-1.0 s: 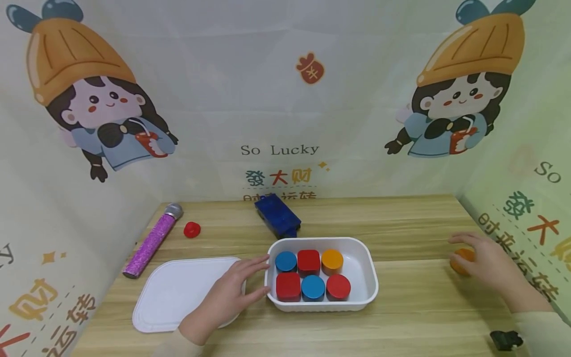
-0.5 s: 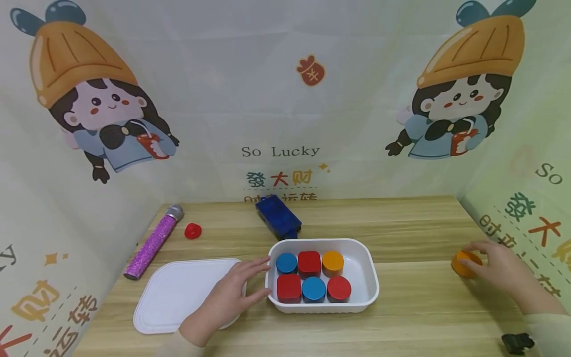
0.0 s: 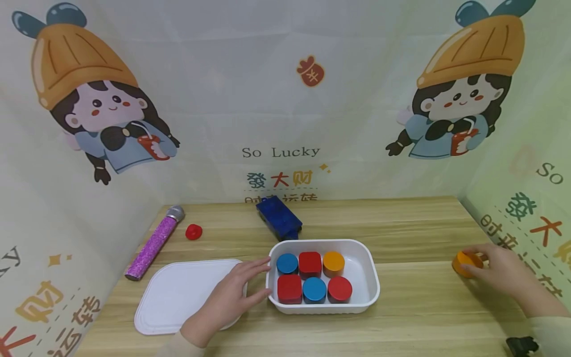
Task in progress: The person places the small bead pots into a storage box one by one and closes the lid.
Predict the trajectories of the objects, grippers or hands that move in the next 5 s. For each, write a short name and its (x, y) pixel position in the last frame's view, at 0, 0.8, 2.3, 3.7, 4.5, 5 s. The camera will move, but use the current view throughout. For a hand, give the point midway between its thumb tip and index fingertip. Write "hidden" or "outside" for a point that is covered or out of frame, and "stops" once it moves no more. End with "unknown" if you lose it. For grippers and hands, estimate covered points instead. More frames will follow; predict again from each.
round bead pot with orange lid: (467, 263) (418, 264) (357, 268) (356, 273) stops
left hand: (267, 272) (267, 272) (266, 272) (267, 271) (249, 265) (178, 266)
right hand: (442, 253) (396, 258) (341, 265) (357, 258) (357, 266) (358, 266)

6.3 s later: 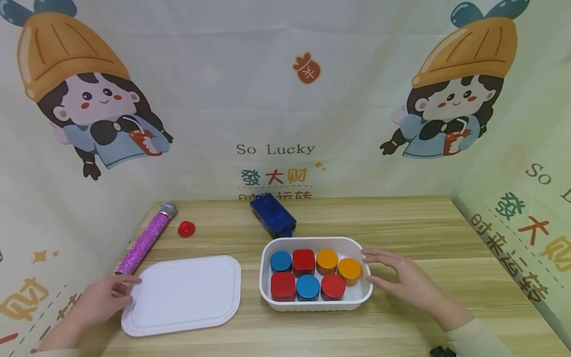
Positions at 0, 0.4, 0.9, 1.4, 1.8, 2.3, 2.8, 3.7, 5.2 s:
white storage box lid: (184, 295) (188, 292) (191, 279) (200, 247) (237, 247) (277, 255) (295, 263) (309, 269) (315, 263)
left hand: (142, 281) (145, 278) (148, 263) (150, 240) (186, 238) (223, 242) (236, 248) (241, 254) (255, 254)
right hand: (351, 263) (352, 263) (352, 263) (352, 263) (352, 263) (352, 263) (349, 257) (359, 258) (354, 252)

